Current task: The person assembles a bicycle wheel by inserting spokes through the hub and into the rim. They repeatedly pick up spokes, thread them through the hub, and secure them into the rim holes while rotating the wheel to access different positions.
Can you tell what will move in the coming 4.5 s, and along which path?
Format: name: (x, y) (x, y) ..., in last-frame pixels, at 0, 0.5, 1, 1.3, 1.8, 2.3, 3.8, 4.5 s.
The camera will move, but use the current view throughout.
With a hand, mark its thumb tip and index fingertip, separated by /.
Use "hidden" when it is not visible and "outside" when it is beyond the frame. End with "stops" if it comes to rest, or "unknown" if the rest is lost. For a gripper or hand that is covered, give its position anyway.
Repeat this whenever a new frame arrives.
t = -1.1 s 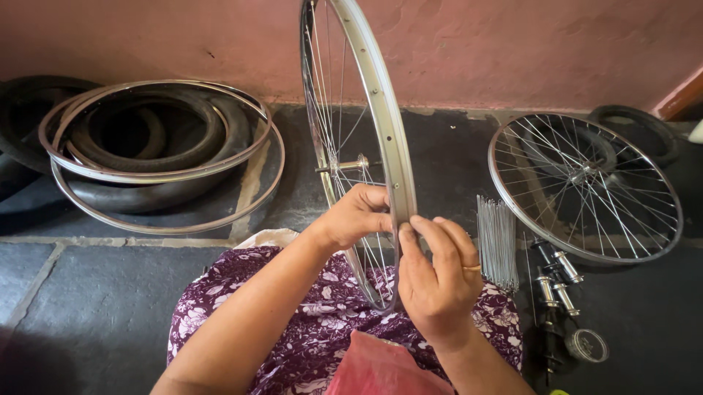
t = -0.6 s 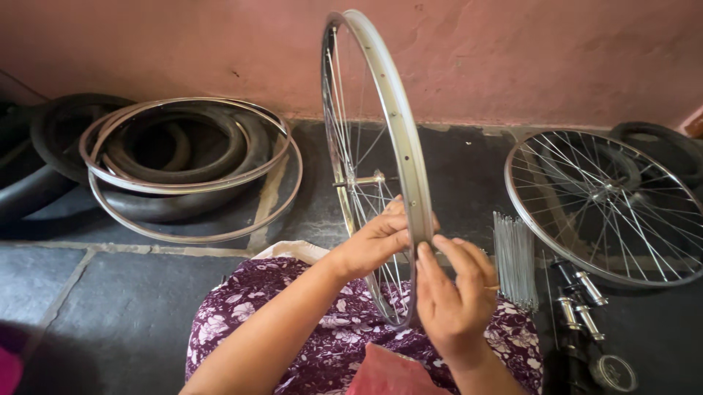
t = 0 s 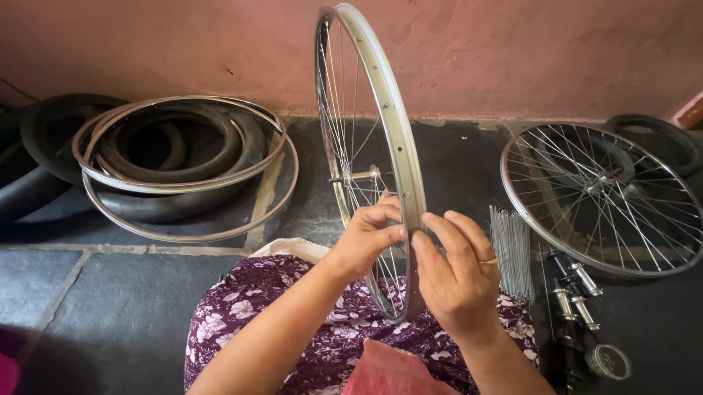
left hand: (407, 236)/(409, 230) (411, 234)/(425, 225) (410, 237)/(413, 231) (411, 233)/(419, 236) (406, 238)/(412, 228) (405, 236)/(417, 225) (396, 207)/(393, 196) (363, 199)/(333, 149)
right hand: (423, 238)/(419, 231) (423, 244)/(416, 235) (417, 246)/(422, 236) (394, 297)/(431, 274) (395, 296)/(423, 274) (396, 298)/(426, 275) (396, 298)/(422, 273) (340, 281)/(355, 244)

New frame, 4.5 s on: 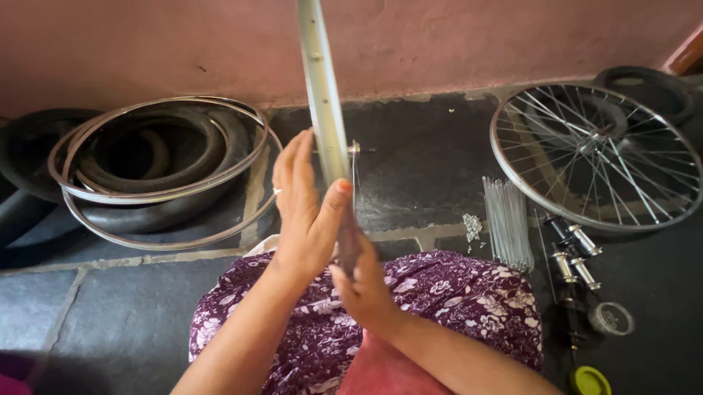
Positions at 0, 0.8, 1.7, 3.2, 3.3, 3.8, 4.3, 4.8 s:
partly laced silver bicycle wheel: (335, 150) (337, 170) (329, 172) (321, 160) (320, 159) (318, 160) (328, 163) (332, 168)
thin steel spoke: hidden hidden hidden (412, 182) (411, 183) (354, 168) (362, 167) (303, 162)
left hand: (343, 186)/(306, 137) (264, 276)/(243, 238) (223, 292)/(211, 245) (198, 231)/(179, 179) (202, 232)/(182, 181) (234, 240)/(211, 195) (267, 170)/(281, 172) (259, 141)/(270, 142)
right hand: (334, 270)/(346, 231) (455, 227)/(453, 224) (491, 248)/(497, 244) (424, 183)/(416, 180) (421, 183)/(414, 181) (362, 169)/(361, 166) (352, 173)/(368, 159) (353, 180)/(372, 165)

